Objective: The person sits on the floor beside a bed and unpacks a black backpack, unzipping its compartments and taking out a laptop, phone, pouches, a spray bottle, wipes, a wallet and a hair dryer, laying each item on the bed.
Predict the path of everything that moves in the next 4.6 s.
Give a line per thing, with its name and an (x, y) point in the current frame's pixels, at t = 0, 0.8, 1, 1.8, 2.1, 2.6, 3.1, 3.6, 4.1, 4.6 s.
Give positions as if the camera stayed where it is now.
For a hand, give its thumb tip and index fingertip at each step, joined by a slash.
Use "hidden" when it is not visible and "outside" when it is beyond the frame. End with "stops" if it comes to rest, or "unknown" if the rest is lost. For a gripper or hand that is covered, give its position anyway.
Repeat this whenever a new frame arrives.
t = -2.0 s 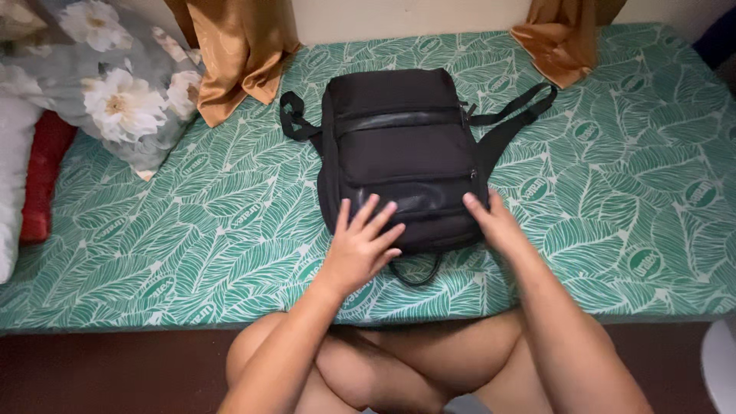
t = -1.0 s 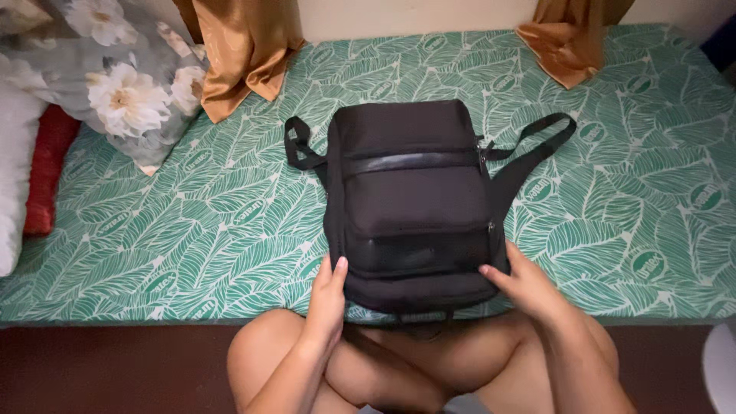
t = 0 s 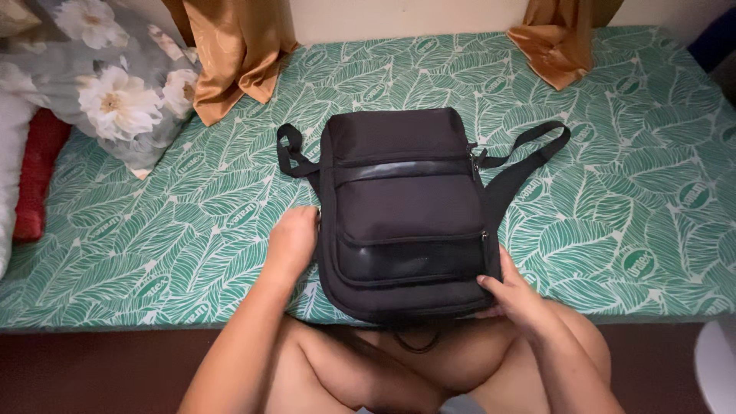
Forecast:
left hand: (315, 219)/(313, 217) (318, 222)/(318, 217) (312, 240)/(313, 238) (352, 331)/(349, 335) (410, 343)/(409, 343) (459, 343)/(455, 341) (459, 346)/(452, 344) (420, 308)/(438, 319) (421, 308)/(434, 323) (422, 308)/(440, 325)
right hand: (478, 276)/(492, 240) (483, 279)/(492, 242) (480, 276)/(490, 237) (481, 275)/(489, 242) (481, 275)/(490, 241) (478, 272)/(488, 233) (464, 323)/(472, 328) (474, 330)/(481, 330) (521, 253)/(516, 248) (501, 216)/(505, 212)

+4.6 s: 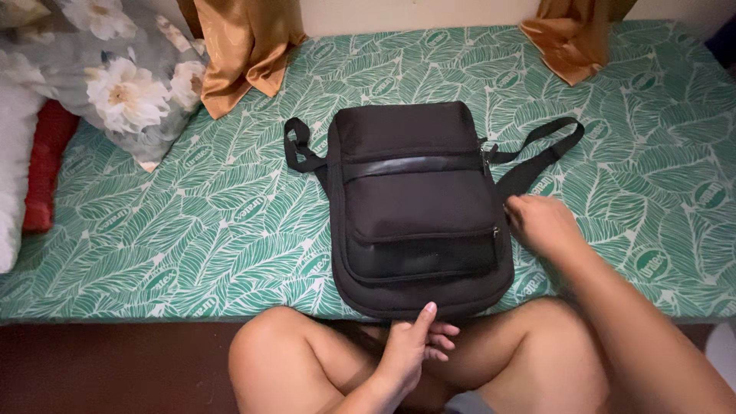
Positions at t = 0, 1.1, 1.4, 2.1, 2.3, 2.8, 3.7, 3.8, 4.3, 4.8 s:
black backpack: (416, 209) (418, 209) (419, 212) (418, 209) (417, 209) (416, 208) (416, 205) (415, 196) (410, 154) (412, 154)
left hand: (429, 306)/(447, 324) (439, 319)/(448, 325) (437, 332)/(435, 349) (315, 272)/(314, 274) (324, 237)/(323, 234) (326, 199)/(325, 191) (370, 270)/(337, 227) (370, 261)/(339, 218) (369, 208)/(330, 170) (418, 228)/(421, 211)
right hand: (511, 215)/(515, 211) (436, 353)/(440, 339) (507, 267)/(521, 249) (504, 264)/(509, 244) (503, 265)/(510, 244) (500, 266)/(507, 241) (494, 261)/(500, 231) (491, 251)/(499, 223) (480, 202)/(491, 182) (522, 192)/(498, 196)

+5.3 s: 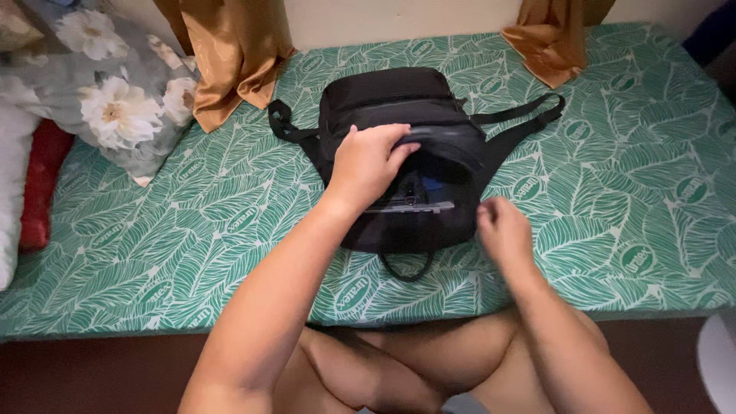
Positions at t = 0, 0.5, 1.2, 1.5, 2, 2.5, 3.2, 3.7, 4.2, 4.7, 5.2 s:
flat dark zip pouch: hidden hidden (506, 262) (587, 222) (588, 206) stops
folded dark green umbrella: hidden hidden hidden hidden hidden hidden hidden (408, 250) (608, 243) (640, 185) (637, 197)
left hand: (414, 148)/(408, 131) (416, 153)/(409, 137) (417, 159)/(410, 144) (418, 161)/(411, 146) (419, 161)/(412, 145) (419, 160)/(412, 147) (418, 163)/(408, 153) stops
right hand: (481, 206)/(485, 203) (398, 185)/(417, 166) (550, 278)/(544, 248) (625, 247)/(624, 220) (621, 227)/(633, 213) (470, 217)/(472, 208) (339, 210)/(349, 183) (445, 297)/(442, 261) (650, 315)/(653, 284) (654, 233)/(682, 204) (448, 225)/(430, 222)

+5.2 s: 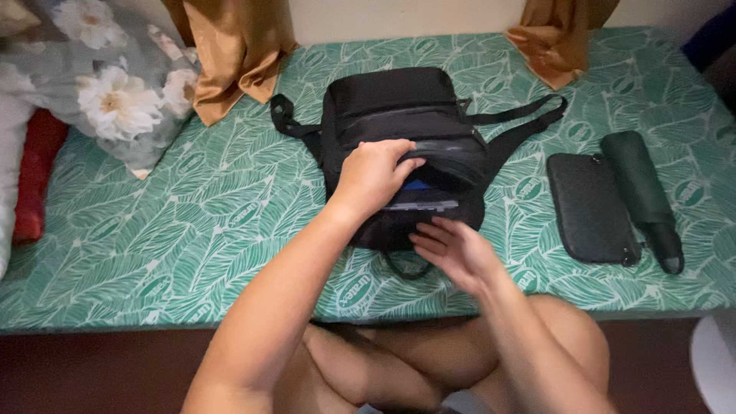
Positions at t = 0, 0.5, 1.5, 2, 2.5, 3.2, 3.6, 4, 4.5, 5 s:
silver Acer laptop: (421, 205) (419, 201) (407, 244) (446, 321) (501, 310) (402, 200) (391, 204) (289, 197) (187, 225) (196, 233)
left hand: (421, 160)/(413, 149) (417, 160)/(409, 148) (417, 170)/(410, 158) (417, 186)/(411, 173) (404, 244)/(412, 221) (401, 302)/(389, 266) (363, 268)/(363, 251) (254, 270)/(251, 253) (156, 281)/(151, 268) (155, 291)/(160, 280)
right hand: (451, 223)/(433, 220) (436, 200)/(433, 199) (448, 267)/(439, 254) (504, 374)/(508, 352) (548, 401)/(551, 383) (455, 255)/(444, 235) (438, 260)/(429, 245) (480, 228)/(472, 216) (498, 217)/(498, 210) (496, 216)/(496, 209)

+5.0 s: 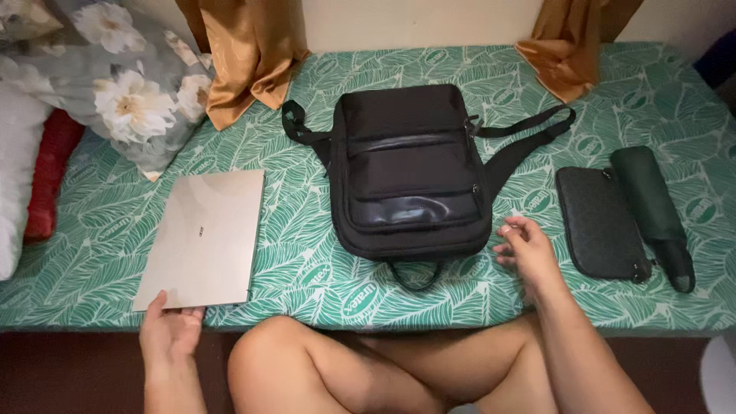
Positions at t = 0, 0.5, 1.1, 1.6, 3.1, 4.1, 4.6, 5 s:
black backpack: (411, 173) (411, 173) (413, 188) (418, 233) stops
left hand: (163, 293)/(167, 281) (216, 259)/(204, 246) (357, 244)/(334, 214) (354, 301)/(328, 261) (356, 301)/(331, 262) (399, 246)/(397, 234) stops
right hand: (505, 228)/(505, 221) (490, 221)/(496, 212) (479, 243)/(495, 213) (490, 296)/(513, 258) (437, 300)/(435, 280) (441, 301)/(439, 279) (408, 261)/(414, 243) (418, 284)/(416, 239)

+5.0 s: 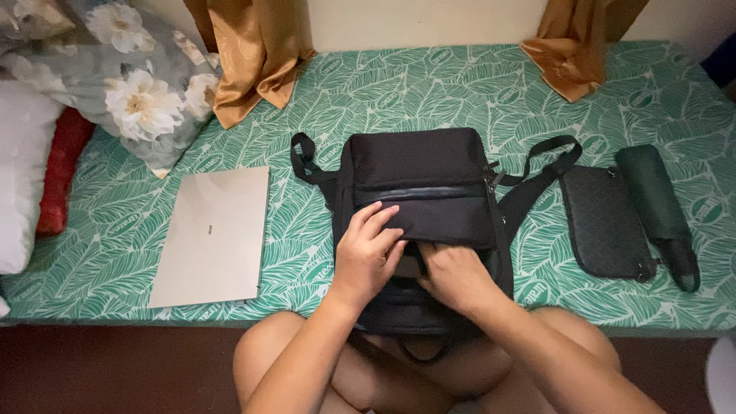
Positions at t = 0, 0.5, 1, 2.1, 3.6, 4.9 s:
black smartphone: (409, 265) (428, 300) (429, 305) (289, 193) stops
left hand: (400, 244)/(399, 232) (403, 253)/(397, 237) (414, 286)/(414, 291) (276, 207)/(282, 217) (379, 258)/(378, 249) (386, 255)/(382, 247)
right hand: (421, 280)/(419, 235) (445, 322)/(432, 264) (440, 322)/(427, 263) (481, 253)/(490, 222) (413, 275)/(421, 256) (471, 293)/(470, 241)

